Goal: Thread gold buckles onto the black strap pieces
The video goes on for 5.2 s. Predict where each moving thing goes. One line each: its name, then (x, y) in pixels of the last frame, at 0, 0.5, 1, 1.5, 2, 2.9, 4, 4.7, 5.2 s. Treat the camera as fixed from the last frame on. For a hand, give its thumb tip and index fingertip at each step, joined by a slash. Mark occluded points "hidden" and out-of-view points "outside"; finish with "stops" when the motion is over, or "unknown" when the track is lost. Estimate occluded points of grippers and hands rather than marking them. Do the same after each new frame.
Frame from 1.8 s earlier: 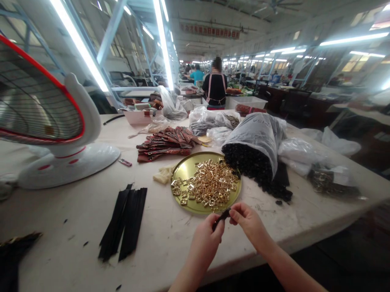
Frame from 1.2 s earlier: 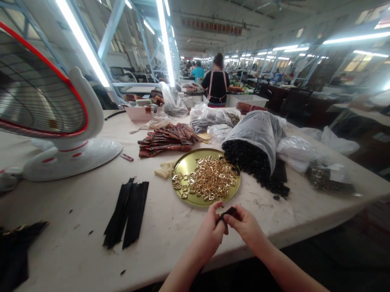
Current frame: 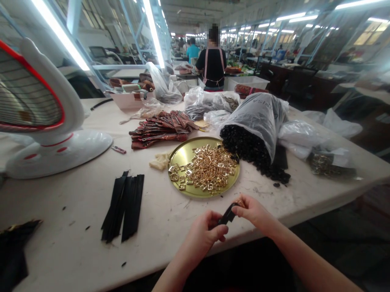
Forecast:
black strap piece: (227, 215) (229, 228) (231, 231) (227, 222) (222, 232) (209, 207) (202, 207) stops
black strap piece: hidden hidden hidden hidden hidden (144, 185) (222, 215) (221, 229) (226, 210)
gold buckle: hidden (241, 213) (241, 218) (235, 217) (232, 217) (233, 198) stops
small black loop: hidden hidden hidden hidden hidden hidden hidden (242, 180) (232, 202)
left hand: (225, 228)/(223, 224) (228, 229)/(228, 225) (233, 231)/(232, 229) (229, 227)/(231, 226) (226, 224)/(226, 229) (141, 190)/(141, 193) (224, 202)/(225, 192) (223, 208)/(230, 208) (225, 214)/(228, 221)
right hand: (232, 209)/(237, 210) (229, 216)/(230, 213) (231, 223)/(231, 221) (231, 223)/(226, 220) (231, 214)/(228, 212) (236, 197)/(234, 192) (249, 164)/(249, 165) (242, 174)/(238, 173) (234, 200)/(229, 197)

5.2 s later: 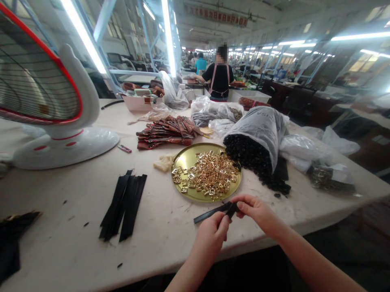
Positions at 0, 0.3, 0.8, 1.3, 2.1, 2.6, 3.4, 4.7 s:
black strap piece: (229, 214) (232, 221) (227, 216) (221, 205) (224, 204) (224, 212) (223, 229) (231, 219)
gold buckle: hidden hidden hidden hidden hidden (233, 164) (231, 205) (227, 224)
small black loop: (235, 207) (235, 220) (226, 220) hidden hidden hidden hidden hidden
left hand: (227, 219)/(230, 226) (232, 224)/(234, 236) (224, 222)/(220, 204) (219, 209)/(214, 195) (225, 210)/(226, 211) unknown
right hand: (238, 204)/(232, 202) (236, 219)/(230, 217) (226, 216)/(228, 200) (229, 198)/(223, 194) (230, 199)/(231, 206) (233, 163)/(232, 165) (232, 207)/(227, 202) (232, 216)/(231, 218)

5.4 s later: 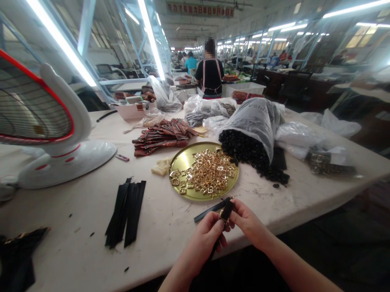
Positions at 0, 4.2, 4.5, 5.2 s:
black strap piece: (224, 219) hidden hidden (225, 207)
small black loop: hidden hidden (235, 166) (231, 203)
right hand: (227, 211)/(227, 213) (240, 157)/(240, 154) (236, 168)/(237, 166) (237, 202)/(229, 202)

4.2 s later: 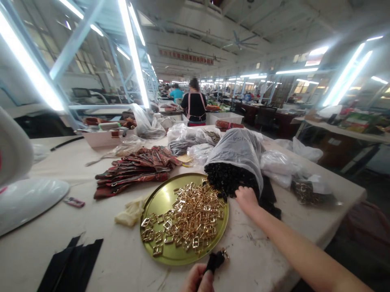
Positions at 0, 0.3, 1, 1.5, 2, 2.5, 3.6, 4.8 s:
black strap piece: hidden hidden (221, 288) outside (218, 286) outside outside outside
gold buckle: hidden hidden hidden (218, 290) outside outside outside outside
small black loop: hidden (227, 206) (229, 281) hidden hidden hidden hidden hidden
right hand: (230, 193)/(230, 189) (228, 209)/(229, 206) (237, 279)/(227, 279) outside/(216, 275) outside/(224, 291) outside outside outside

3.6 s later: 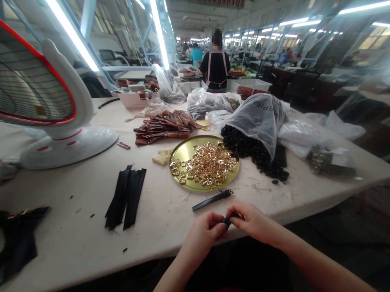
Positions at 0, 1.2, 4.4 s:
black strap piece: (227, 221) (228, 220) (225, 200)
left hand: (227, 225)/(227, 223) (225, 225)/(226, 224) (230, 205)/(230, 201)
right hand: (233, 220)/(230, 219) (237, 223)/(234, 219) (230, 202)/(227, 200)

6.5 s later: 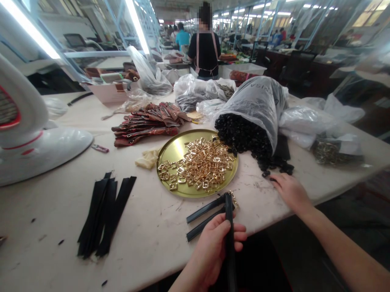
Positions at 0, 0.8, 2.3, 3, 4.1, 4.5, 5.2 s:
black strap piece: (230, 239) (241, 232) (215, 203) (213, 225) (217, 219) (223, 220) (227, 247)
gold buckle: hidden hidden (228, 166) (228, 212) (242, 213) (236, 224) (243, 225)
small black loop: (269, 178) (252, 219) hidden hidden hidden hidden hidden
left hand: (234, 222)/(234, 218) (241, 243)/(243, 243) (213, 208)/(216, 207) (232, 220)/(224, 218) (230, 222)/(226, 221) (234, 229)/(231, 224) (228, 240)/(233, 247)
right hand: (274, 182)/(269, 178) (256, 222)/(251, 213) (228, 173)/(229, 172) (229, 220)/(235, 223) (243, 217)/(244, 213) (240, 228)/(236, 227) (251, 234)/(244, 215)

